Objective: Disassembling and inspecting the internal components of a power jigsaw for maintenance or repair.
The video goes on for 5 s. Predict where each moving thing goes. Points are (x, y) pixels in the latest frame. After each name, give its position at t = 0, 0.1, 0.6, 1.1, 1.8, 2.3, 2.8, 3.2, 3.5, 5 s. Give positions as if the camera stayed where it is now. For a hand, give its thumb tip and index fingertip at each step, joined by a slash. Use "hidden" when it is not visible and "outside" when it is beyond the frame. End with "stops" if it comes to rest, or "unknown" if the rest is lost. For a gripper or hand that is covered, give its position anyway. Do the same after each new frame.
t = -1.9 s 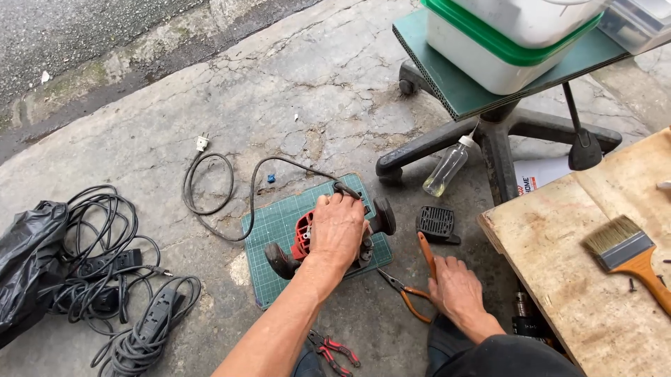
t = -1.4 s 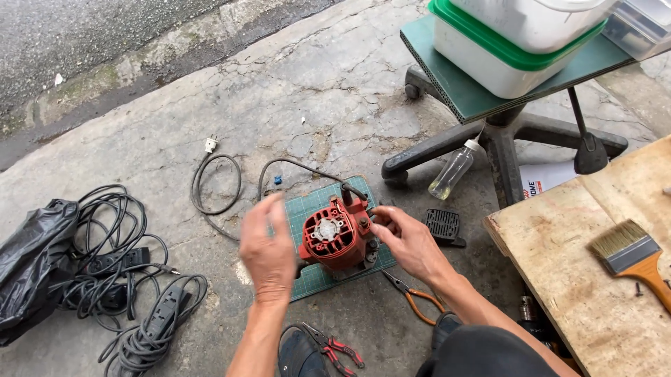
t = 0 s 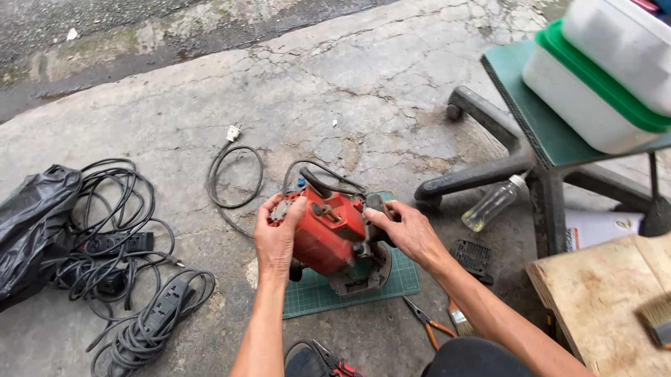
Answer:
red corded power router: (327, 236) (318, 241) (327, 252) (370, 257) (368, 263) (370, 264) (369, 265) (372, 262) (373, 262) (337, 259)
left hand: (312, 201)/(286, 195) (273, 198)/(274, 202) (278, 215)/(287, 218) (358, 234)/(358, 230) (357, 237)/(363, 232) (357, 239)/(364, 233) (355, 240)/(362, 233) (356, 239)/(364, 233) (357, 238)/(366, 231) (308, 293)/(318, 280)
right hand: (365, 215)/(376, 213) (353, 226)/(365, 228) (370, 230)/(374, 253) (412, 239)/(409, 253) (405, 263)/(408, 281) (403, 262)/(396, 271) (398, 263)/(394, 279) (406, 245)/(393, 250) (412, 239)/(400, 253) (329, 197)/(349, 213)

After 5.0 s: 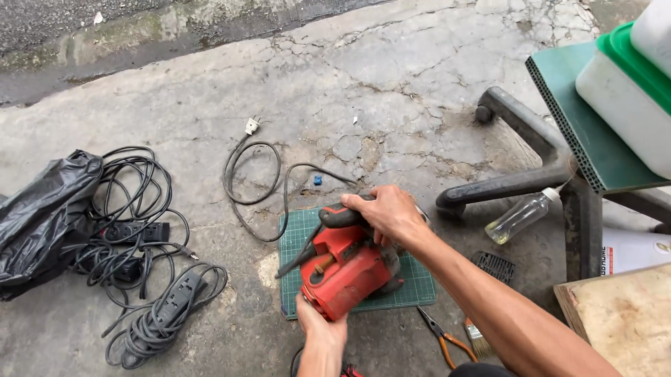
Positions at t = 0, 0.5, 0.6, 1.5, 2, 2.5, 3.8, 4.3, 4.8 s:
red corded power router: (351, 264) (373, 261) (378, 257) (381, 271) stops
right hand: (349, 201)/(369, 219) (317, 230)/(322, 237) (310, 244)/(321, 245) (425, 312)/(420, 308) (405, 330)/(410, 312) (405, 327)/(412, 313) stops

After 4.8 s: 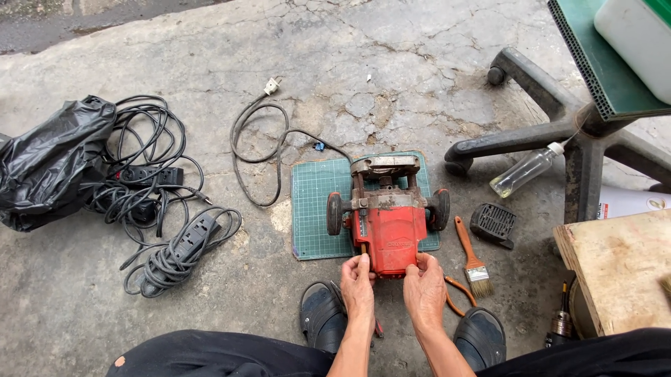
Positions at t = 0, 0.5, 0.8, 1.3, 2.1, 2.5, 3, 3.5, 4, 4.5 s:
left hand: (364, 259)/(366, 259) (356, 260)/(370, 263) (359, 260)/(367, 260) (368, 258)/(363, 257) (365, 259)/(368, 258) (359, 261)/(364, 258) (353, 260)/(366, 266) (352, 263)/(367, 271) (368, 269)/(357, 264) (353, 266)/(370, 270)

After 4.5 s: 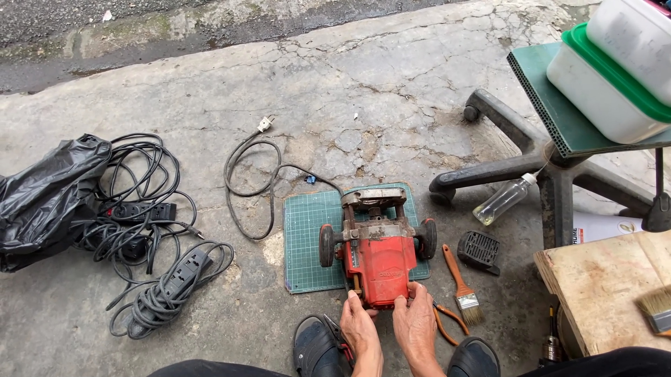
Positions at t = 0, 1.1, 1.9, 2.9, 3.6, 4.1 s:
left hand: (348, 295)/(365, 298) (355, 294)/(360, 293) (355, 288)/(357, 290) (357, 291)/(357, 290) (364, 308)/(349, 290) (362, 305)/(351, 289)

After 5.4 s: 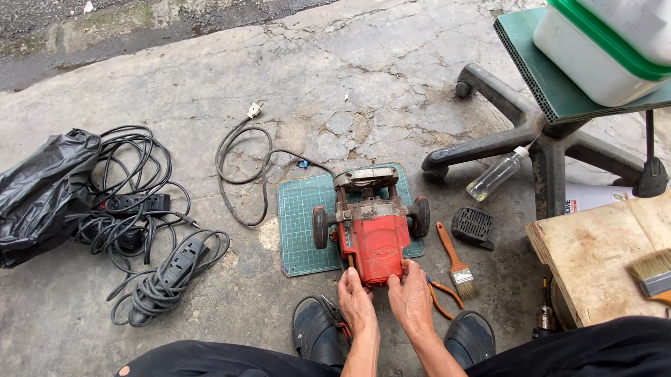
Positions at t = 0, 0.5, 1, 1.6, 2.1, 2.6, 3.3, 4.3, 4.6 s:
red corded power router: (373, 229) (373, 229) (376, 237) (371, 229) (362, 202) (369, 200) (369, 200) (369, 200) (378, 204)
red-handled pliers: (341, 325) (341, 325) (341, 325) (341, 325) (341, 325) (341, 325) (341, 325) (426, 284) (413, 260)
left hand: (350, 272)/(353, 270) (331, 279)/(323, 274) (330, 215)/(324, 221) (324, 252)/(322, 262) (342, 259)/(338, 263) (277, 205)/(281, 208) (307, 200)/(301, 206) (310, 220)/(293, 225) (343, 241)/(351, 244)
right hand: (394, 279)/(403, 263) (407, 268)/(405, 267) (429, 227)/(421, 240) (402, 178)/(393, 185) (352, 141)/(348, 145) (433, 264)/(432, 262) (434, 236)/(435, 237) (429, 272)/(416, 278) (411, 254)/(401, 257)

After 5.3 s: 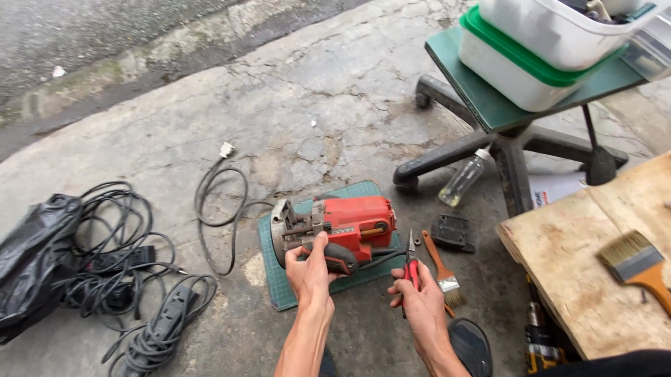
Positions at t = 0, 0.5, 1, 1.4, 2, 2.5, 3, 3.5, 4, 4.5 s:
red corded power router: (338, 230) (329, 209) (330, 204) (330, 203) (328, 201) (326, 204) (328, 206) (323, 203) (307, 210) (309, 203)
red-handled pliers: (411, 268) (409, 200) (426, 206) (437, 209) (362, 218) (381, 175) (378, 215) (377, 287) (381, 327) (381, 327)
left hand: (321, 235)/(312, 247) (297, 198)/(295, 217) (301, 183)/(297, 205) (300, 182)/(296, 205) (300, 180)/(298, 202) (301, 183)/(302, 204) (304, 187)/(308, 205) (302, 178)/(310, 194) (297, 212)/(305, 214) (349, 240)/(323, 215)
right hand: (401, 284)/(402, 260) (405, 213)/(414, 200) (413, 215)/(443, 193) (423, 215)/(453, 197) (360, 236)/(368, 204) (378, 201)/(398, 175) (376, 229)/(383, 219) (381, 294)/(391, 274) (321, 200)/(328, 178) (326, 191)/(335, 168)

